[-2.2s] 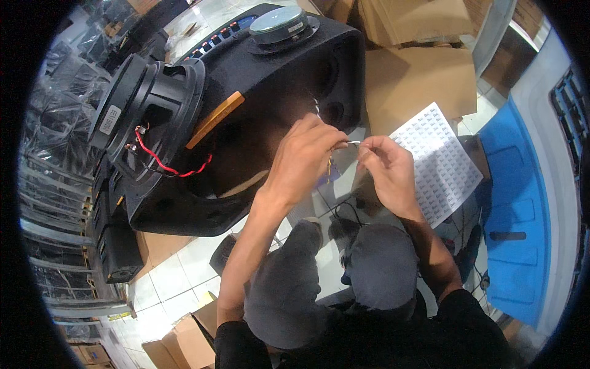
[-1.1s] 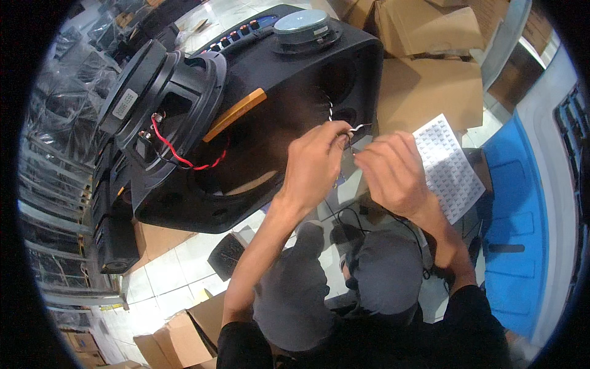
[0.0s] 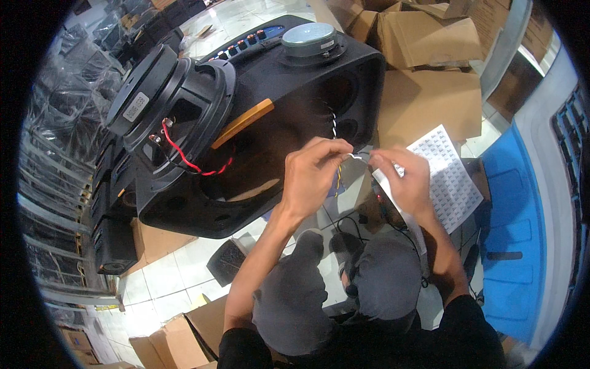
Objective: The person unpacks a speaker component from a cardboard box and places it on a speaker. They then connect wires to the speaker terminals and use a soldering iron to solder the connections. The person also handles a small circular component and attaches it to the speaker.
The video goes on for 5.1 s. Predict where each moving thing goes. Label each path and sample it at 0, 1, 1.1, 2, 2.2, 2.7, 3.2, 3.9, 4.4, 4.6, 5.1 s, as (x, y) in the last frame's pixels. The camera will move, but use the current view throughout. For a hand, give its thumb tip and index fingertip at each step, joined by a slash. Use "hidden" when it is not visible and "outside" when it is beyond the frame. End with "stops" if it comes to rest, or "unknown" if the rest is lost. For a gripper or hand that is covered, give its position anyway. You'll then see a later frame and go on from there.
white wire: (351, 155) (330, 142) (335, 143) (351, 142) (349, 143) (343, 146) (351, 135) (354, 109) (321, 56) (321, 59) (324, 60)
black wire: (360, 152) (357, 145) (358, 141) hidden hidden hidden hidden hidden hidden hidden hidden
left hand: (341, 160)/(347, 152) (339, 164)/(341, 155) (339, 165)/(341, 156) (345, 147)/(336, 126) (344, 148)/(333, 124) (335, 130)/(338, 130) (324, 140)/(329, 136) (348, 122)/(345, 102) (322, 73)/(312, 67) stops
right hand: (375, 162)/(374, 154) (380, 150)/(379, 144) (386, 146)/(385, 140) (366, 187)/(368, 171) (373, 165)/(375, 149) (364, 174)/(368, 171) (389, 140)/(392, 138) (362, 100)/(370, 94) (335, 43)/(332, 38) (334, 48)/(333, 40) (338, 49)/(338, 44)

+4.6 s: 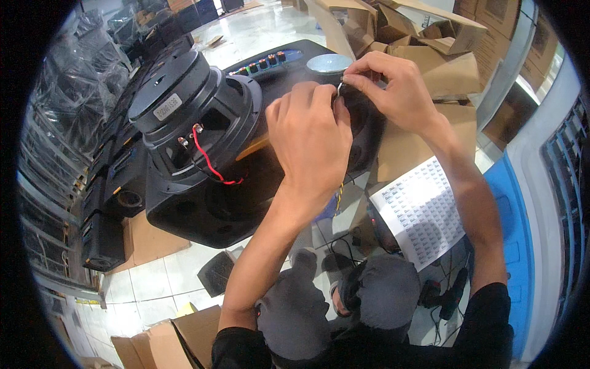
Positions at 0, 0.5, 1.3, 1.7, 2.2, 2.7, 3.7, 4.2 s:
white wire: (339, 89) (341, 90) (353, 86) (346, 104) (349, 101) (352, 100) (354, 103) (357, 98)
small round silver speaker driver: (329, 67) (329, 67) (341, 70) (340, 69) (340, 66) (340, 66) (341, 70) (345, 65)
left hand: (340, 104)/(334, 96) (340, 102)/(332, 98) (346, 91)/(328, 55) (337, 82)/(324, 61) (340, 78)/(323, 63) (341, 79)/(327, 65) (339, 84)/(328, 69) (341, 84)/(328, 63)
right hand: (352, 80)/(351, 72) (355, 81)/(354, 76) (364, 81)/(368, 83) (363, 81)/(365, 83) (365, 86)/(369, 82) (375, 93)/(369, 82) (366, 84)/(366, 78) (361, 74)/(368, 80)

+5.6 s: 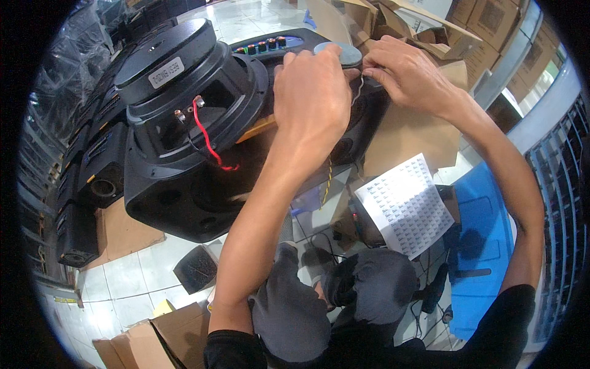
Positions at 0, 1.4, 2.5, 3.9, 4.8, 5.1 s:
black wire: hidden hidden hidden (344, 138) (380, 113) (372, 80)
small round silver speaker driver: (347, 57) (346, 55) (340, 57) (340, 64) (346, 62) (361, 68)
left hand: (345, 73)/(333, 61) (337, 72)/(332, 49) (348, 55)/(313, 37) (327, 77)/(341, 48) (353, 81)/(333, 54) (361, 92)/(355, 57)
right hand: (371, 73)/(374, 67) (379, 74)/(367, 63) (400, 65)/(400, 52) (357, 149)/(358, 150) (399, 114)/(396, 114) (384, 72)/(380, 67)

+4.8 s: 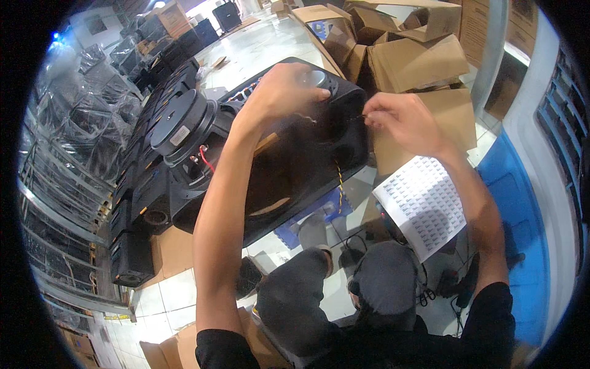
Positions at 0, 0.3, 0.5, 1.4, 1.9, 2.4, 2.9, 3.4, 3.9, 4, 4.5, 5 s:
black wire: (354, 118) (345, 90) (345, 89) (346, 83) (349, 82) (351, 85) (353, 85) (352, 86) (351, 85) (351, 85) (352, 82) (353, 80)
small round silver speaker driver: (318, 82) (328, 85) (328, 84) (327, 83) (328, 83) (329, 83) (329, 81) (330, 80) stops
left hand: (324, 97)/(308, 78) (329, 106)/(324, 75) (327, 105)/(323, 79) (329, 100)/(324, 77) (332, 103)/(327, 76) (333, 102)/(326, 75) (333, 96)/(325, 83) (335, 97)/(326, 84) (336, 99)/(326, 83) (336, 99)/(327, 84) (336, 96)/(327, 74) (336, 97)/(328, 74)
right hand: (370, 114)/(371, 114) (352, 80)/(349, 76) (351, 80)/(348, 77) (347, 80)/(350, 82) (350, 78)/(357, 82) (346, 76)/(357, 78) (354, 79)/(364, 86) (358, 77)/(357, 72) (363, 76)/(349, 73) (363, 76)/(348, 74) (352, 75)/(357, 78) (351, 68)/(355, 71)

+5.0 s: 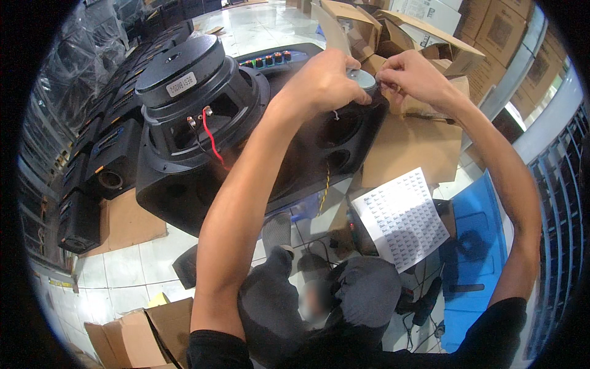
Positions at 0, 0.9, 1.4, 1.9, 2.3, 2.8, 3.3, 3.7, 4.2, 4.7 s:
small round silver speaker driver: (363, 81) (363, 81) (362, 81) (357, 80) (352, 86) stops
coil of solder wire: hidden hidden hidden hidden hidden (244, 262) (244, 262) (249, 256) (259, 245) (275, 229)
left hand: (363, 100)/(356, 74) (362, 99)/(354, 72) (362, 98)/(356, 74) (364, 90)/(344, 60) (272, 248)/(281, 230) (202, 283)/(204, 281) (221, 300)/(220, 299) (256, 258)/(250, 257) (225, 261)/(224, 261) (272, 233)/(272, 232)
right hand: (382, 76)/(382, 81) (381, 84)/(382, 80) (382, 83)/(394, 92) (407, 112)/(408, 118) (372, 264)/(370, 259) (416, 236)/(397, 244) (415, 238)/(400, 236) (414, 244)/(397, 251) (375, 250)/(361, 262) (311, 232)/(304, 224)

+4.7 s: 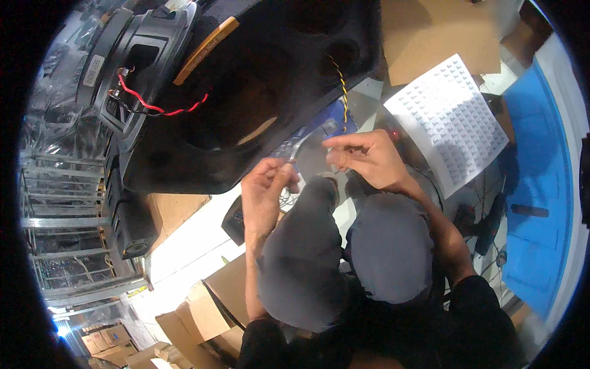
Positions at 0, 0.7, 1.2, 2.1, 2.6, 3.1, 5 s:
coil of solder wire: (291, 161) (305, 163) (288, 163) (257, 145) outside outside hidden
teal and white soldering iron: hidden hidden (399, 143) (472, 158) (521, 34) outside outside
left hand: (290, 166)/(292, 165) (303, 164)/(306, 166) (290, 166)/(294, 168) (270, 156)/(277, 143) outside outside outside
right hand: (335, 154)/(326, 145) (337, 144)/(331, 139) (398, 163)/(401, 156) (467, 205)/(447, 184) (523, 87)/(517, 69) outside outside

